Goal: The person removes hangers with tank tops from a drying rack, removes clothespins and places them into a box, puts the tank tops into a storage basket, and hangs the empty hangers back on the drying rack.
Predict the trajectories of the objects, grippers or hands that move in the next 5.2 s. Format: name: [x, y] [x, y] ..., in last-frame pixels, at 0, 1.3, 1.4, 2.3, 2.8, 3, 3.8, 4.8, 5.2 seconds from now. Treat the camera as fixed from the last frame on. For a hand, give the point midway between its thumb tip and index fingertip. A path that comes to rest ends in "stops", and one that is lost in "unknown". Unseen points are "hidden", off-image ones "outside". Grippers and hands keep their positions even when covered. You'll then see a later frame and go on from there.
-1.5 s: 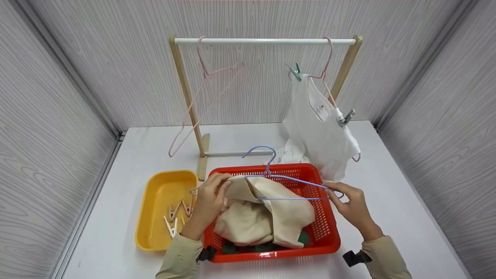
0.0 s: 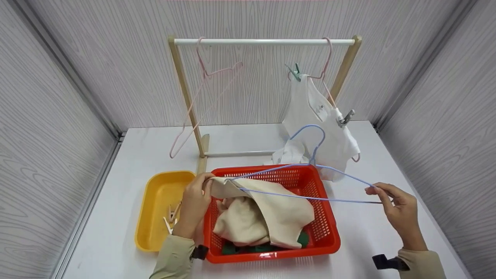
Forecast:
blue wire hanger: [312, 172] [294, 120] [293, 115] [274, 77] [265, 80] [259, 82] [255, 83] stops
left hand: [211, 175] [242, 230] [241, 226] [242, 210] [242, 209] [243, 209] stops
right hand: [369, 184] [336, 160] [335, 155] [312, 121] [297, 120] [290, 123] [283, 135] [341, 128] [344, 128]

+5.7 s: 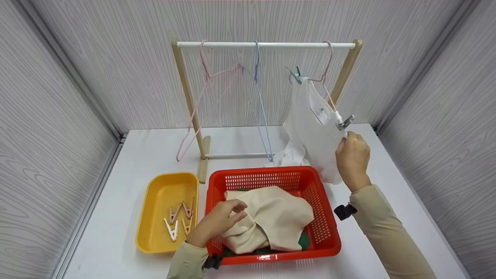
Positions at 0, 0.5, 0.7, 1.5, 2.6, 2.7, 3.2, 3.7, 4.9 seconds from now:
pink wire hanger: [322, 81] [321, 81] [322, 81] [322, 82] [334, 77] [334, 79] [337, 86] [350, 89] [351, 116]
white tank top: [314, 136] [311, 136] [311, 136] [310, 136] [304, 130] [303, 130] [302, 133] [306, 131] [307, 151]
green clothespin: [297, 75] [297, 75] [297, 75] [297, 75] [293, 60] [292, 60] [294, 63] [307, 63] [310, 93]
gray clothespin with hook: [346, 122] [344, 125] [344, 125] [351, 123] [350, 133] [349, 134] [351, 144] [361, 149] [365, 170]
left hand: [244, 208] [244, 208] [244, 208] [246, 208] [307, 179] [312, 178] [309, 161] [292, 145] [284, 150]
right hand: [342, 134] [340, 135] [338, 133] [343, 133] [340, 139] [337, 142] [340, 151] [348, 156] [355, 176]

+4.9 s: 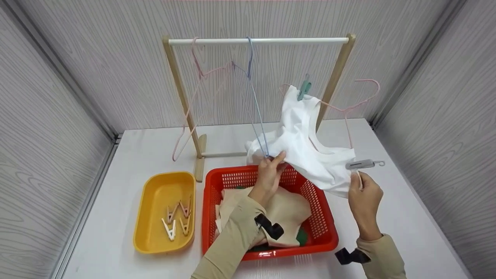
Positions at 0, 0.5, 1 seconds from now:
green clothespin: [305, 89] [303, 84] [305, 77]
left hand: [280, 146] [285, 138] [294, 164]

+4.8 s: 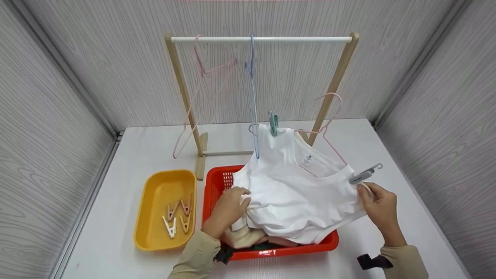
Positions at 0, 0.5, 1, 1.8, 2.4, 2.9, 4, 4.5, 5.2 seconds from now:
pink wire hanger: [322, 132] [312, 139] [300, 148] [280, 152] [276, 157] [276, 157] [276, 157] [280, 155] [281, 155]
white tank top: [293, 193] [292, 196] [288, 199] [277, 201] stops
green clothespin: [274, 125] [259, 135] [244, 148] [220, 158] [218, 165] [218, 166] [206, 165] [196, 165] [187, 170]
gray clothespin with hook: [362, 176] [359, 177] [352, 178] [335, 175] stops
left hand: [246, 193] [252, 178] [233, 163] [211, 154] [214, 158] [215, 159] [204, 158] [188, 157] [182, 164]
right hand: [355, 183] [352, 184] [345, 185] [330, 182] [326, 183] [326, 184] [325, 185] [329, 186] [329, 186]

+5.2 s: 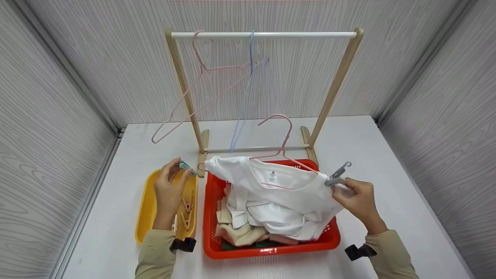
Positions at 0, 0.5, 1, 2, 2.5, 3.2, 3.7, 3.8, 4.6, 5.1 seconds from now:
white tank top: [277, 200] [276, 201] [277, 201] [276, 202] [275, 202] [276, 201] [278, 202] [283, 203] [266, 196] [266, 196]
green clothespin: [187, 168] [182, 173] [185, 176] [184, 196] stops
left hand: [183, 161] [179, 165] [183, 169] [179, 180] [181, 178] [187, 162] [250, 170] [268, 176] [335, 171] [336, 173]

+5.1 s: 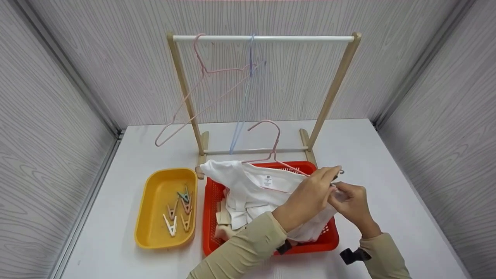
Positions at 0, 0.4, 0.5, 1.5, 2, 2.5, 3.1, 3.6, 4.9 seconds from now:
white tank top: [266, 197] [265, 197] [265, 197] [254, 190] [288, 204] [277, 202] [274, 202] stops
gray clothespin with hook: [336, 177] [336, 181] [335, 183] [302, 186] [275, 191] [247, 188] [211, 187] [178, 199] hidden
left hand: [334, 174] [334, 178] [335, 179] [305, 184] [278, 188] [248, 184] [211, 183] [178, 194] [156, 220]

